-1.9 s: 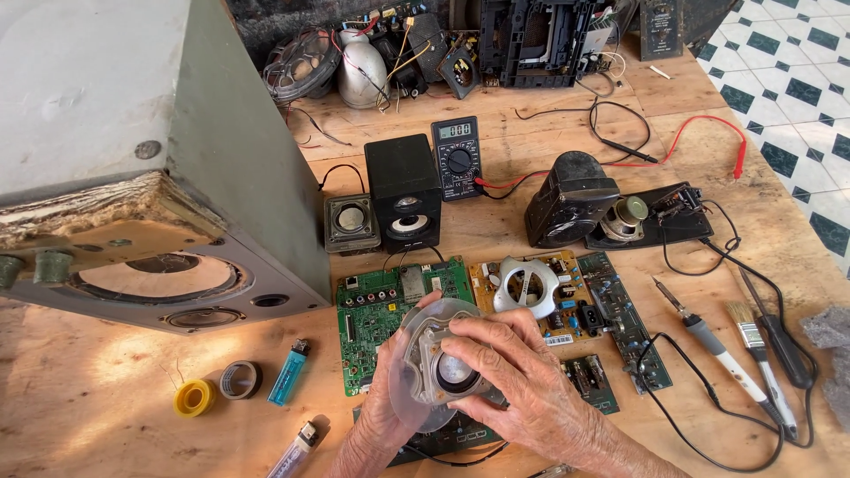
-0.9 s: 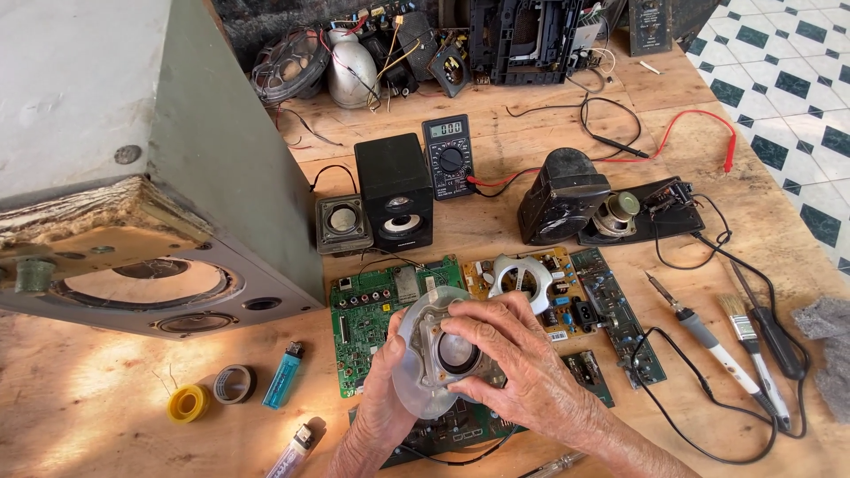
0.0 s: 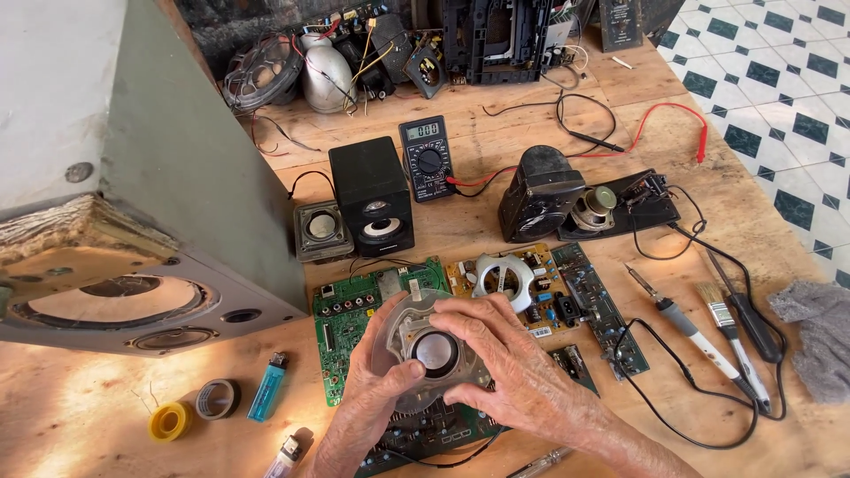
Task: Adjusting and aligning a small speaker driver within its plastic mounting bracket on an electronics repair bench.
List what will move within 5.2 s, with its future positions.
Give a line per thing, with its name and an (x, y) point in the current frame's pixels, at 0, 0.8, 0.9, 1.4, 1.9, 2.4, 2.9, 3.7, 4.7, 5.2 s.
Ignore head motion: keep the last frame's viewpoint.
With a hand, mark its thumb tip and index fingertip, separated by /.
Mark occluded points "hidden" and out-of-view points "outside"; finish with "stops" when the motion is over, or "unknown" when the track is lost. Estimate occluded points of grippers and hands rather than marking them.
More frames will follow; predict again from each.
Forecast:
clear plastic mounting bracket: (433, 349) (431, 359) (431, 359) (430, 357) (432, 359) (439, 371) (439, 370) (443, 374) (442, 369) (434, 358)
small speaker driver with silver cone: (433, 352) (428, 366) (427, 366) (426, 365) (428, 365) (440, 385) (439, 381) (446, 388) (446, 381) (428, 363)
left hand: (419, 363)/(410, 296) (409, 371)/(406, 298) (406, 368)/(408, 298) (406, 368)/(408, 300) (405, 367)/(405, 300) (419, 388)/(413, 304) (414, 383)/(416, 302) (434, 406)/(416, 305) (434, 398)/(410, 300) (413, 374)/(401, 298)
right hand: (445, 401)/(433, 320) (445, 404)/(446, 319) (450, 403)/(450, 318) (443, 390)/(443, 324) (456, 390)/(449, 312) (465, 371)/(450, 308) (467, 366)/(450, 306) (474, 377)/(456, 312) (472, 420)/(467, 339) (477, 410)/(474, 339)

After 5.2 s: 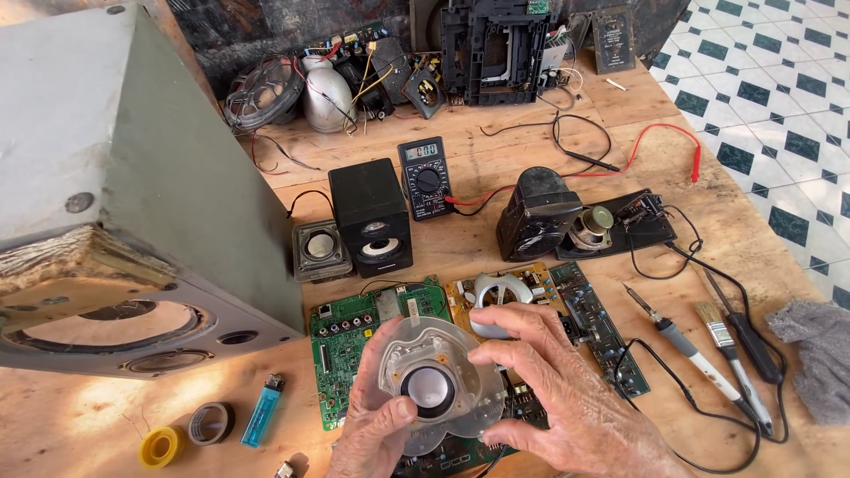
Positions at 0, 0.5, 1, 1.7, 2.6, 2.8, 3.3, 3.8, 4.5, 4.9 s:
clear plastic mounting bracket: (434, 382) (431, 380) (438, 394) (434, 387) (443, 397) (445, 399) (441, 400) (436, 402) stops
small speaker driver with silver cone: (428, 388) (423, 387) (432, 400) (428, 389) (441, 405) (447, 412) (446, 412) (441, 412) (441, 408) (448, 405)
left hand: (413, 400)/(401, 320) (402, 394)/(401, 323) (415, 408)/(408, 325) (402, 391)/(404, 326) (420, 412)/(396, 328) (426, 423)/(399, 331) (425, 421)/(399, 333) (372, 382)/(397, 336) (378, 374)/(397, 335) (388, 373)/(406, 334)
right hand: (478, 436)/(475, 363) (496, 397)/(490, 381) (493, 424)/(484, 389) (499, 395)/(481, 402) (473, 438)/(477, 389) (459, 446)/(473, 372) (450, 435)/(468, 367) (451, 437)/(462, 367) (461, 440)/(461, 367) (457, 429)/(439, 368)

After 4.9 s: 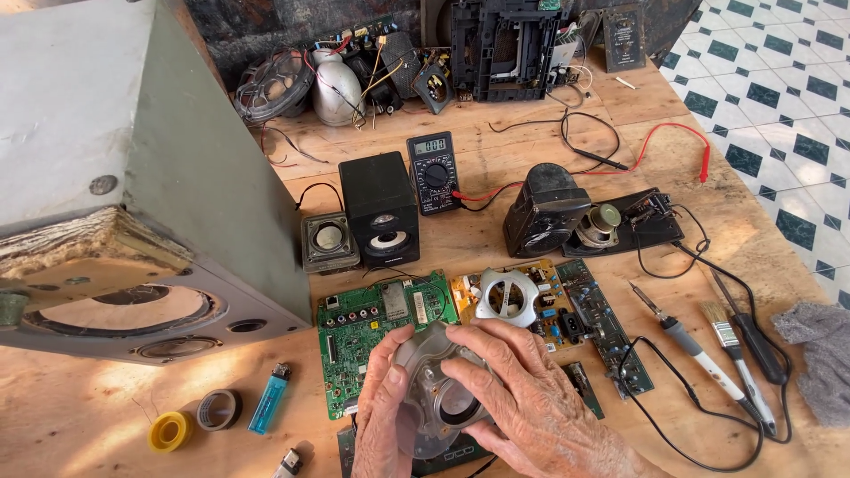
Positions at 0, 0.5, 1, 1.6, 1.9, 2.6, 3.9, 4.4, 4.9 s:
clear plastic mounting bracket: (441, 396) (441, 402) (450, 386) (462, 376) (466, 381) (472, 387) (526, 336) (547, 340) (563, 393)
small speaker driver with silver cone: (456, 398) (466, 402) (475, 364) (479, 352) (481, 355) (469, 375) (450, 371) (450, 380) (451, 381)
gray-beige plastic speaker housing: (426, 360) (420, 378) (438, 403) (453, 404) (455, 404) (450, 407) (444, 402) (449, 392) (448, 390)
left hand: (397, 365)/(414, 328) (390, 363)/(421, 330) (434, 377)/(442, 339) (431, 371)/(441, 346) (435, 369)/(433, 361) (492, 406)/(455, 348) (461, 402)/(429, 359) (462, 410)/(419, 374) (465, 410)/(425, 376)
right hand: (464, 422)/(448, 362) (466, 417)/(456, 364) (481, 400)/(462, 338) (493, 384)/(467, 333) (487, 377)/(463, 336) (495, 383)/(464, 340) (539, 316)/(502, 320) (556, 329)/(519, 324) (578, 406)/(563, 349)

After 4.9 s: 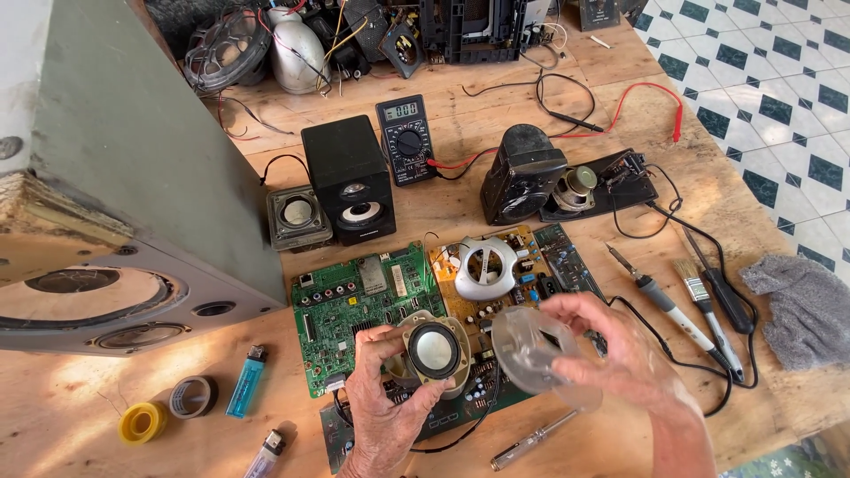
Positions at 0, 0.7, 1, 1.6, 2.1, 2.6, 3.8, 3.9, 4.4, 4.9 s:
small speaker driver with silver cone: (433, 351) (439, 356) (437, 358) (454, 343) (467, 354) (462, 350) (475, 349) (473, 348) (471, 354) (464, 370)
left hand: (448, 378)/(406, 348) (451, 380)/(416, 344) (450, 384)/(414, 350) (425, 397)/(415, 313) (439, 400)/(417, 331) (441, 398)/(436, 315) (463, 395)/(455, 317) (463, 390)/(455, 318) (461, 405)/(463, 313) (466, 391)/(440, 313)
right hand: (559, 367)/(544, 313) (489, 387)/(487, 326) (433, 402)/(411, 331) (455, 377)/(436, 324) (466, 386)/(447, 327) (462, 387)/(446, 327) (464, 381)/(469, 328) (464, 381)/(467, 327) (467, 383)/(460, 327) (451, 406)/(444, 337)

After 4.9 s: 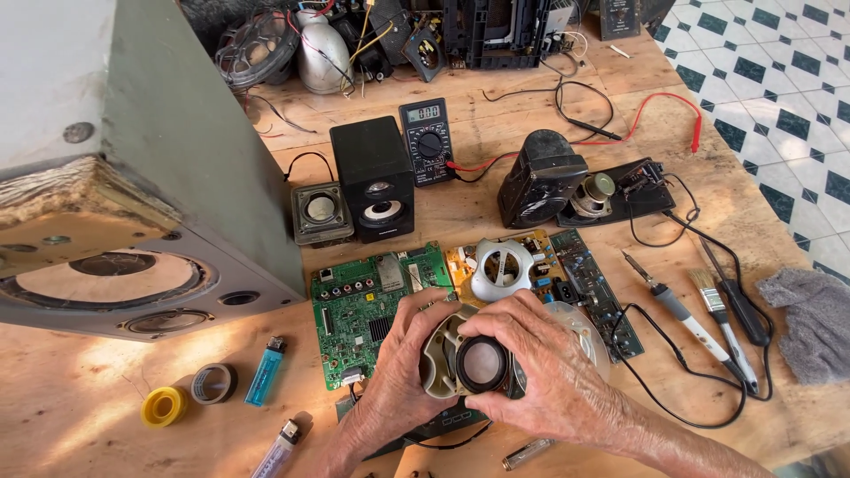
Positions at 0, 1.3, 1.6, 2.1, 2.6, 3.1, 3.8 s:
small speaker driver with silver cone: (482, 362) (418, 406) (415, 408) (404, 399) (398, 317) (391, 297) (397, 295)
gray-beige plastic speaker housing: (453, 357) (386, 393) (388, 397) (391, 379) (380, 294) (378, 273) (381, 274)
left hand: (482, 384)/(460, 307) (397, 415)/(389, 357) (393, 415)/(388, 356) (378, 404)/(380, 346) (372, 322)/(365, 259) (349, 289)/(362, 233) (357, 282)/(370, 236)
right hand: (468, 397)/(464, 329) (414, 436)/(392, 380) (417, 452)/(387, 377) (416, 409)/(409, 357) (413, 345)/(407, 273) (405, 322)/(401, 248) (407, 323)/(408, 249)

